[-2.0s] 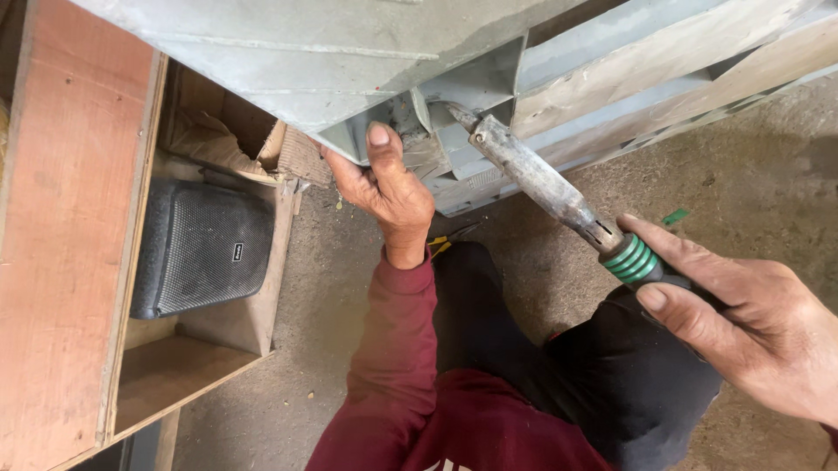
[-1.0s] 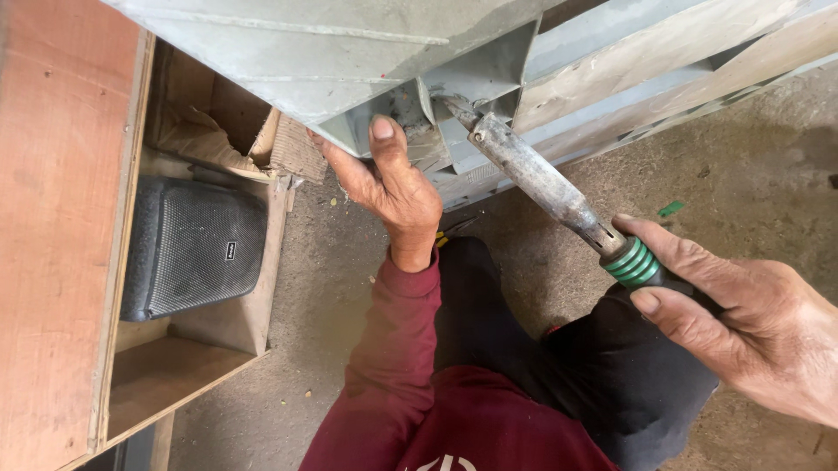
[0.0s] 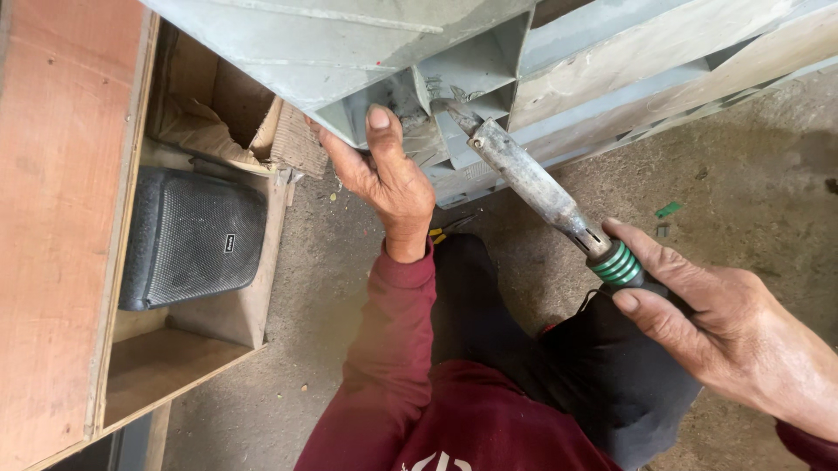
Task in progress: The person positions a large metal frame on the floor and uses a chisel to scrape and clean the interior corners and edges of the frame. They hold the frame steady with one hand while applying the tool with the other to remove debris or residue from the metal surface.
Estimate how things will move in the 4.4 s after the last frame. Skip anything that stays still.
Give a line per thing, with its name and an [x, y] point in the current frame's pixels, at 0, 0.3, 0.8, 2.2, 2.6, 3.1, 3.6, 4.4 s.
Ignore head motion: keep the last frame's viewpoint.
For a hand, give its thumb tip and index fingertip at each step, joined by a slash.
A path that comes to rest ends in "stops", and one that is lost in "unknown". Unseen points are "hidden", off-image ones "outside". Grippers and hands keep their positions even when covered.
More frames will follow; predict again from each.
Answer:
soldering iron with green and black handle: [585, 234] [589, 237] [621, 227] [594, 242] [586, 246] [597, 220] [583, 198] [571, 199]
left hand: [377, 124]/[319, 90] [377, 119]/[307, 90] [388, 118]/[318, 81] [377, 119]/[318, 82] [369, 123]/[299, 90] [363, 124]/[283, 93] [365, 122]/[297, 94] [367, 133]/[312, 100]
right hand: [619, 312]/[616, 235] [624, 311]/[618, 226] [668, 303]/[654, 228] [646, 326]/[641, 248] [631, 322]/[622, 243] [652, 285]/[668, 201] [694, 259]/[629, 212] [665, 255]/[657, 173]

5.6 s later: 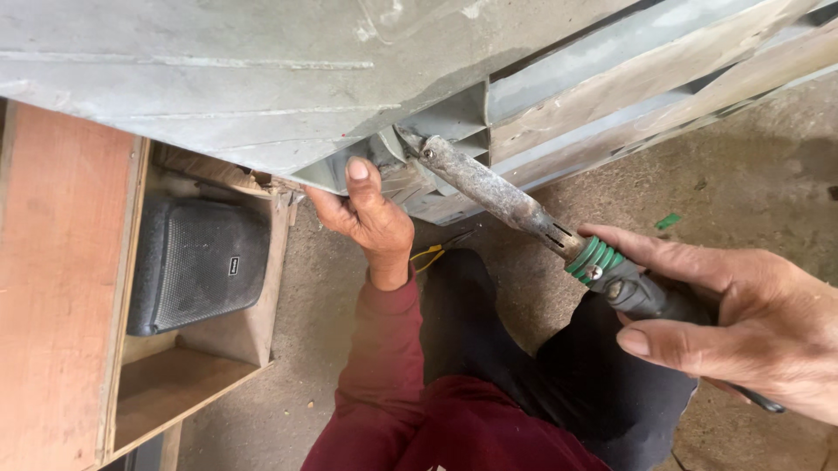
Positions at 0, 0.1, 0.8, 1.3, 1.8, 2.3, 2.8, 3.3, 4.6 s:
soldering iron with green and black handle: [558, 237] [553, 239] [555, 257] [556, 236] [577, 232] [580, 262] [582, 269] [582, 267] [589, 245]
left hand: [354, 165]/[308, 135] [352, 166]/[306, 135] [355, 169]/[305, 143] [357, 165]/[318, 138] [365, 164]/[327, 135] [366, 162]/[336, 131] [371, 164]/[335, 131] [372, 158]/[331, 123] [377, 152]/[305, 118]
right hand: [628, 346]/[600, 249] [629, 343]/[600, 260] [611, 360]/[582, 265] [619, 333]/[605, 251] [672, 331]/[640, 263] [663, 375]/[638, 293] [663, 379]/[635, 300] [666, 378]/[630, 299] [681, 347]/[634, 270]

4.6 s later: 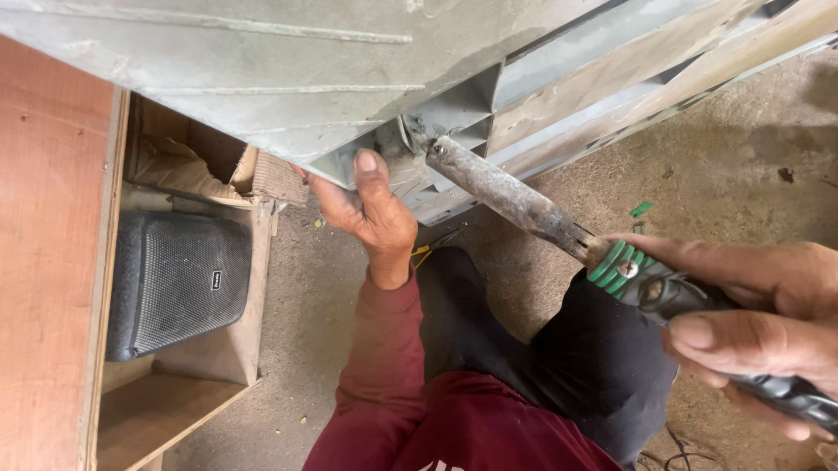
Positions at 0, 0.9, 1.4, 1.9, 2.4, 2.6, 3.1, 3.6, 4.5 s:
soldering iron with green and black handle: [580, 243] [583, 240] [575, 228] [579, 229] [575, 234] [566, 234] [590, 254] [623, 249] [590, 253]
left hand: [364, 162]/[288, 130] [360, 158]/[333, 134] [359, 162]/[314, 130] [360, 159]/[320, 128] [360, 164]/[313, 133] [360, 162]/[327, 133] [365, 165]/[329, 134] [363, 162]/[298, 132] [363, 157]/[303, 110]
right hand: [678, 340]/[625, 266] [687, 333]/[621, 262] [694, 310]/[632, 254] [696, 312]/[628, 257] [663, 320]/[625, 260] [634, 317]/[616, 262] [700, 351]/[648, 281] [680, 373]/[683, 247] [646, 401]/[656, 257]

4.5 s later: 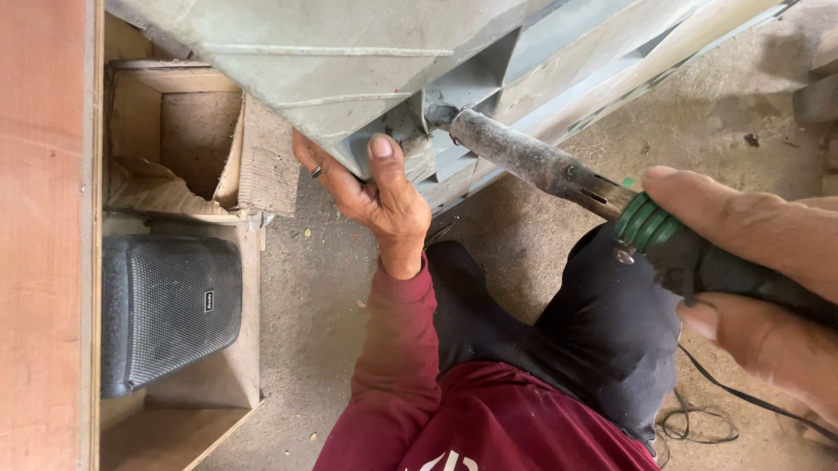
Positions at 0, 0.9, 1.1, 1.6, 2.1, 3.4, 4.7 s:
soldering iron with green and black handle: [605, 199] [607, 172] [616, 163] [646, 209] [646, 220] [566, 160] [648, 179]
left hand: [375, 145]/[310, 109] [390, 142]/[320, 104] [390, 142]/[323, 105] [392, 143]/[325, 105] [394, 142]/[326, 108] [403, 159]/[370, 111] [418, 155]/[360, 126]
right hand: [685, 324]/[668, 188] [677, 270]/[666, 167] [697, 258]/[661, 153] [736, 303]/[710, 187] [748, 305]/[716, 220] [590, 192]/[602, 145] [777, 206]/[688, 196]

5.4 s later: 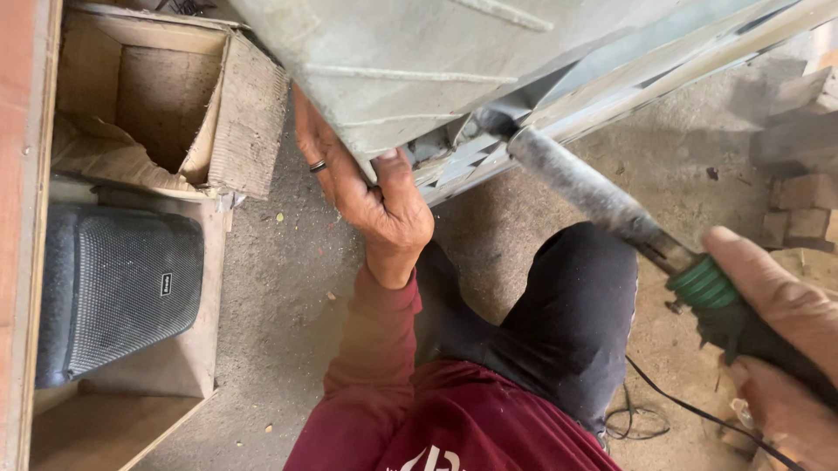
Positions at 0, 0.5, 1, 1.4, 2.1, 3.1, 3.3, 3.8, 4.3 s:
soldering iron with green and black handle: [665, 251] [665, 240] [713, 297] [526, 295] [453, 293] [438, 269] [443, 267] [459, 262] [472, 251]
left hand: [381, 149]/[331, 88] [382, 149]/[329, 89] [397, 156]/[318, 103] [500, 348]/[511, 322] [483, 353]/[463, 315] [435, 338]/[466, 304] [437, 333]/[480, 301] [445, 327]/[494, 302] [484, 311]/[501, 294]
right hand: [720, 342]/[709, 259] [732, 352]/[722, 253] [775, 387]/[731, 297] [555, 362]/[555, 303] [497, 359]/[478, 306] [608, 35]/[568, 19] [617, 35]/[569, 23] [626, 41]/[575, 34] [649, 7]/[644, 57]

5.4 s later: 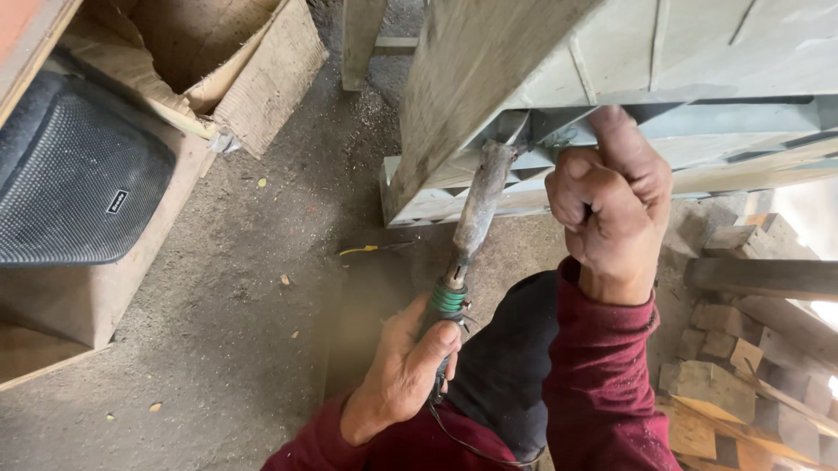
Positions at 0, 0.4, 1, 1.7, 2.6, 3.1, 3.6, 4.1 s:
soldering iron with green and black handle: [457, 268] [460, 273] [465, 278] [466, 280] [472, 286] [455, 291] [453, 286] [429, 276]
left hand: [451, 327]/[460, 327] [452, 332]/[464, 330] [454, 335]/[470, 329] [461, 334]/[474, 327] [469, 344]/[483, 336] [446, 353]/[472, 347] [443, 348]/[469, 352] [416, 381]/[395, 323]
right hand: [584, 177]/[594, 114] [689, 171]/[676, 163] [654, 129]/[634, 144] [640, 116]/[632, 134] [637, 116]/[631, 136] [640, 117]/[625, 127] [632, 108]/[626, 135] [638, 115]/[628, 131]

